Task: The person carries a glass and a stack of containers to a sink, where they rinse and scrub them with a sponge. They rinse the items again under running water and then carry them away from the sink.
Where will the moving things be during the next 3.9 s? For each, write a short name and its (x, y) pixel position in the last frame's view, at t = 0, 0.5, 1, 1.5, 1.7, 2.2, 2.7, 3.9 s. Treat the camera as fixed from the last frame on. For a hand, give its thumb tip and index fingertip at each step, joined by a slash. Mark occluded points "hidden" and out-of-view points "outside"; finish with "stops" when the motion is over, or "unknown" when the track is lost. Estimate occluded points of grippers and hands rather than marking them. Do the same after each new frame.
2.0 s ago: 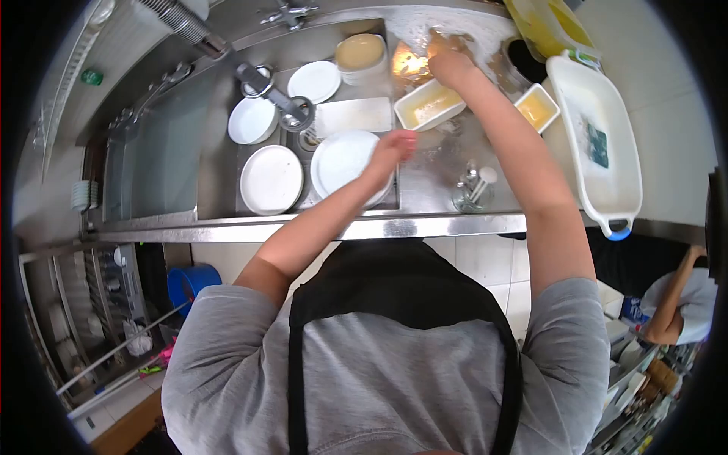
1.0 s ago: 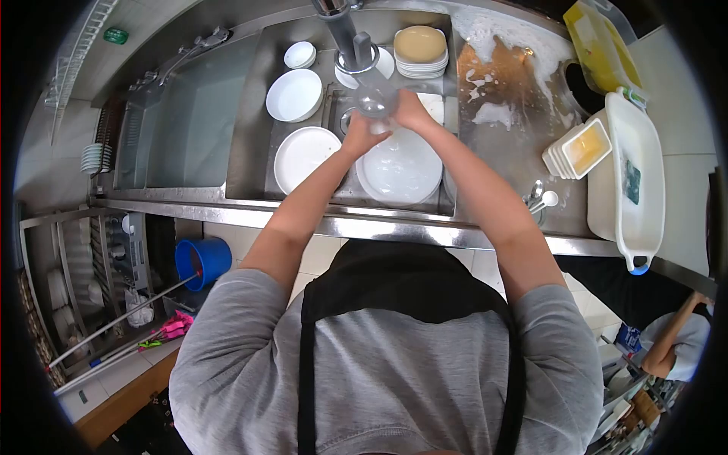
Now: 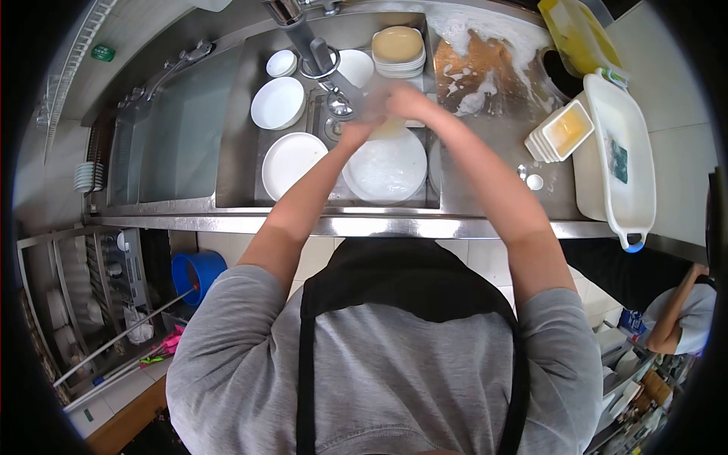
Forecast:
white rectangular container: (384, 123) (467, 139) (491, 162) (491, 162) (491, 162) (491, 162) (491, 162) hidden
white rectangular container: (568, 129) (567, 128) (575, 112) (364, 130) (358, 133) (359, 127) (332, 130) (497, 169)
left hand: (378, 116)/(375, 107) (448, 174)/(467, 162) (467, 181)/(481, 165) (339, 114)/(351, 114) (340, 119)/(337, 111) (366, 137)/(354, 112) (332, 124)/(317, 116) (475, 194)/(487, 191)
right hand: (380, 104)/(369, 97) (580, 134)/(590, 133) (593, 127)/(597, 119) (375, 112)/(369, 108) (363, 113)/(357, 100) (356, 111)/(358, 103) (349, 120)/(348, 112) (577, 137)/(582, 130)

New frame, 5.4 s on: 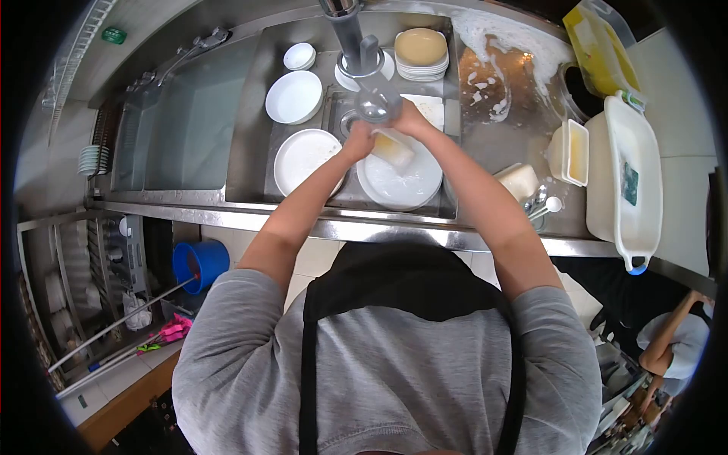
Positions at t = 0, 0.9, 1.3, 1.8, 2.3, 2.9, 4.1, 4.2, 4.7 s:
white rectangular container: (391, 148) (383, 132) (434, 141) (531, 180) (522, 188) stops
white rectangular container: (574, 152) (574, 152) (574, 152) (573, 151) (574, 123) (386, 135) (350, 123) (351, 122) (380, 136)
left hand: (375, 133)/(384, 124) (374, 118)/(371, 108) (435, 161)/(437, 144) (505, 209)/(515, 207) (473, 185)/(488, 172) (368, 125)/(367, 116) (343, 116)/(338, 113) (342, 119)/(347, 118) (382, 123)/(384, 117)
right hand: (374, 121)/(381, 109) (374, 121)/(373, 114) (504, 98)/(497, 87) (590, 166)/(590, 165) (598, 130)/(597, 120) (394, 118)/(392, 108) (367, 123)/(365, 105) (375, 120)/(374, 105) (373, 128)/(373, 116)

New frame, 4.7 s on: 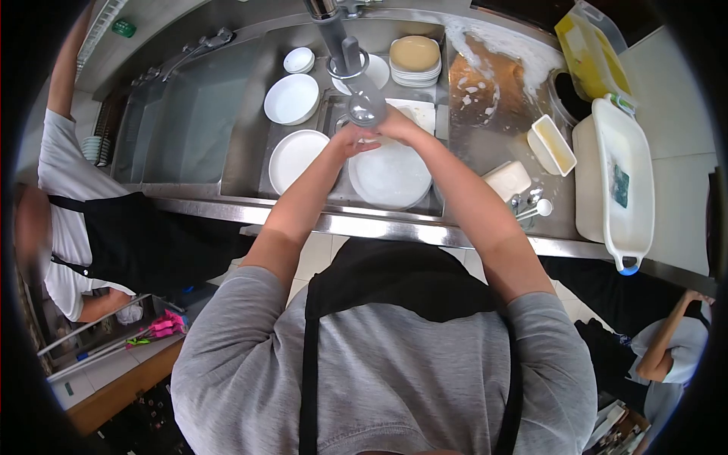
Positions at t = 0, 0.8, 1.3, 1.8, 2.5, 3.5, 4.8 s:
white rectangular container: (371, 135) (517, 157) (520, 185) (509, 179) stops
white rectangular container: (552, 146) (550, 145) (537, 105) (382, 135) (405, 114) (354, 129) (369, 126)
left hand: (373, 123)/(376, 118) (495, 187)/(504, 173) (486, 218)/(504, 211) (346, 125)/(346, 123) (363, 109)/(378, 110) (352, 128)/(344, 116) (360, 127)/(350, 116)
right hand: (363, 126)/(364, 115) (567, 135)/(562, 125) (562, 100)/(555, 93) (392, 115)/(388, 114) (363, 122)/(365, 124) (372, 116)/(373, 114) (386, 105)/(378, 102)

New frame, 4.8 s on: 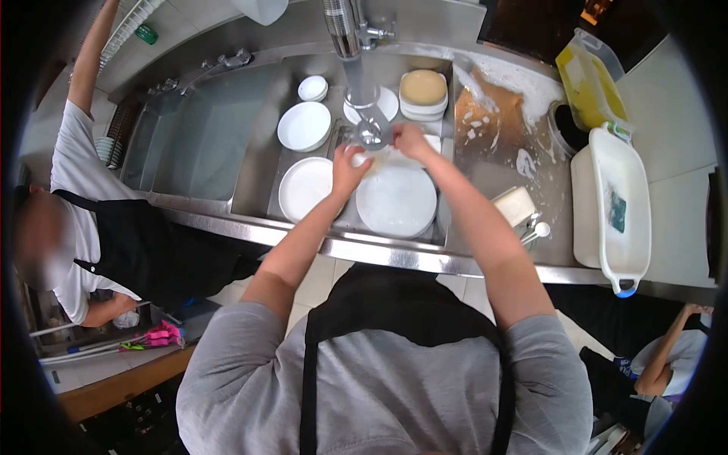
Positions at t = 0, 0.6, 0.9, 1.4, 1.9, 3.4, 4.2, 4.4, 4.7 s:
white rectangular container: hidden hidden hidden hidden hidden (520, 140) (514, 210) stops
white rectangular container: (378, 157) (391, 159) (426, 168) (525, 209) (527, 218) (471, 128) (489, 214) (492, 211) (493, 207)
clear glass with spoons: (531, 233) (531, 233) (531, 233) (530, 238) (556, 229) stops
left hand: (370, 158)/(360, 146) (367, 147)/(375, 150) (429, 179)/(422, 164) (499, 244)/(516, 235) (509, 250)/(531, 233) (469, 121)/(463, 101) (340, 114)/(339, 110) (364, 74)/(360, 51) (378, 43)/(391, 26)
right hand: (395, 138)/(388, 135) (461, 128)/(452, 120) (567, 164)/(564, 147) (517, 249)/(536, 229) (549, 261)/(562, 246) (520, 149)/(519, 130) (524, 217)/(525, 197) stops

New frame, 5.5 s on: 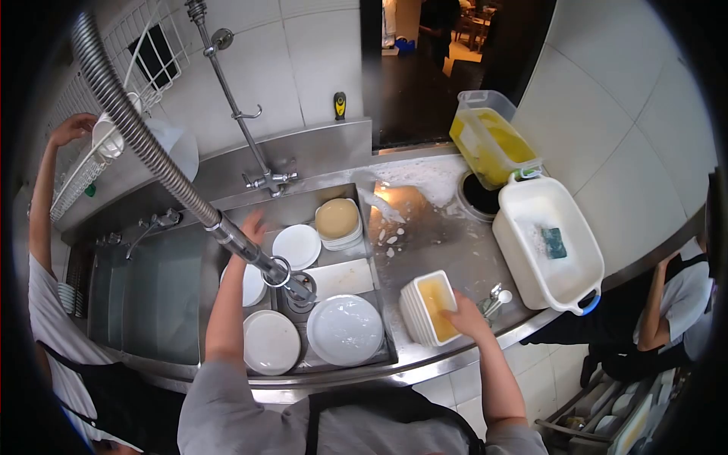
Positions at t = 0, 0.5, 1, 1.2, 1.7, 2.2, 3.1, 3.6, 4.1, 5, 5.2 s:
white rectangular container: (436, 307) (432, 289) (397, 286) (402, 290) (388, 301) (397, 287) (400, 283) (523, 364) (603, 429) (681, 341) (680, 311)
white rectangular container: (412, 313) (386, 299) (362, 315) (364, 317) (353, 325) (361, 318) (384, 318) (486, 391) (580, 441) (670, 351) (671, 324)
clear glass with spoons: (493, 303) (493, 303) (493, 303) (487, 305) (480, 302) (476, 283) (529, 360) outside outside (622, 420) (648, 372)
left hand: (264, 225)/(261, 208) (368, 305)/(365, 291) (348, 305)/(371, 296) (348, 309)/(370, 299) (336, 322)/(355, 312) (343, 310)/(364, 299) (365, 298)/(386, 291) (500, 368)/(514, 372) (596, 425)/(600, 430) (676, 338)/(678, 342) (676, 312)/(678, 314)
right hand: (446, 308)/(446, 289) (428, 290)/(420, 276) (492, 332)/(513, 313) (478, 302)/(500, 287) (479, 296)/(488, 287) (491, 275)/(477, 270) (556, 342)/(548, 335) outside outside (633, 415)/(630, 414) (658, 365)/(655, 368)

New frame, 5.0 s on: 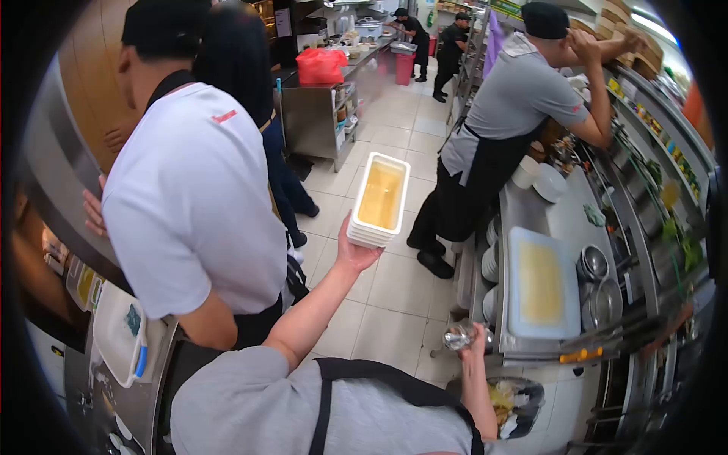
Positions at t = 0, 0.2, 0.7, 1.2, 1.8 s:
white rectangular container: (381, 195) (349, 159) (382, 94) (363, 82) (398, 49)
white rectangular container: (369, 238) (344, 197) (372, 115) (358, 95) (390, 56)
clear glass with spoons: (461, 338) (428, 253) (418, 154) (413, 99) (453, 108)
left hand: (353, 211)/(375, 204) (332, 175)/(349, 167) (362, 103)/(372, 102) (352, 89)/(359, 87) (385, 50)/(392, 51)
right hand: (474, 320)/(467, 321) (435, 231)/(435, 239) (424, 139)/(425, 146) (419, 90)/(418, 93) (456, 101)/(455, 103)

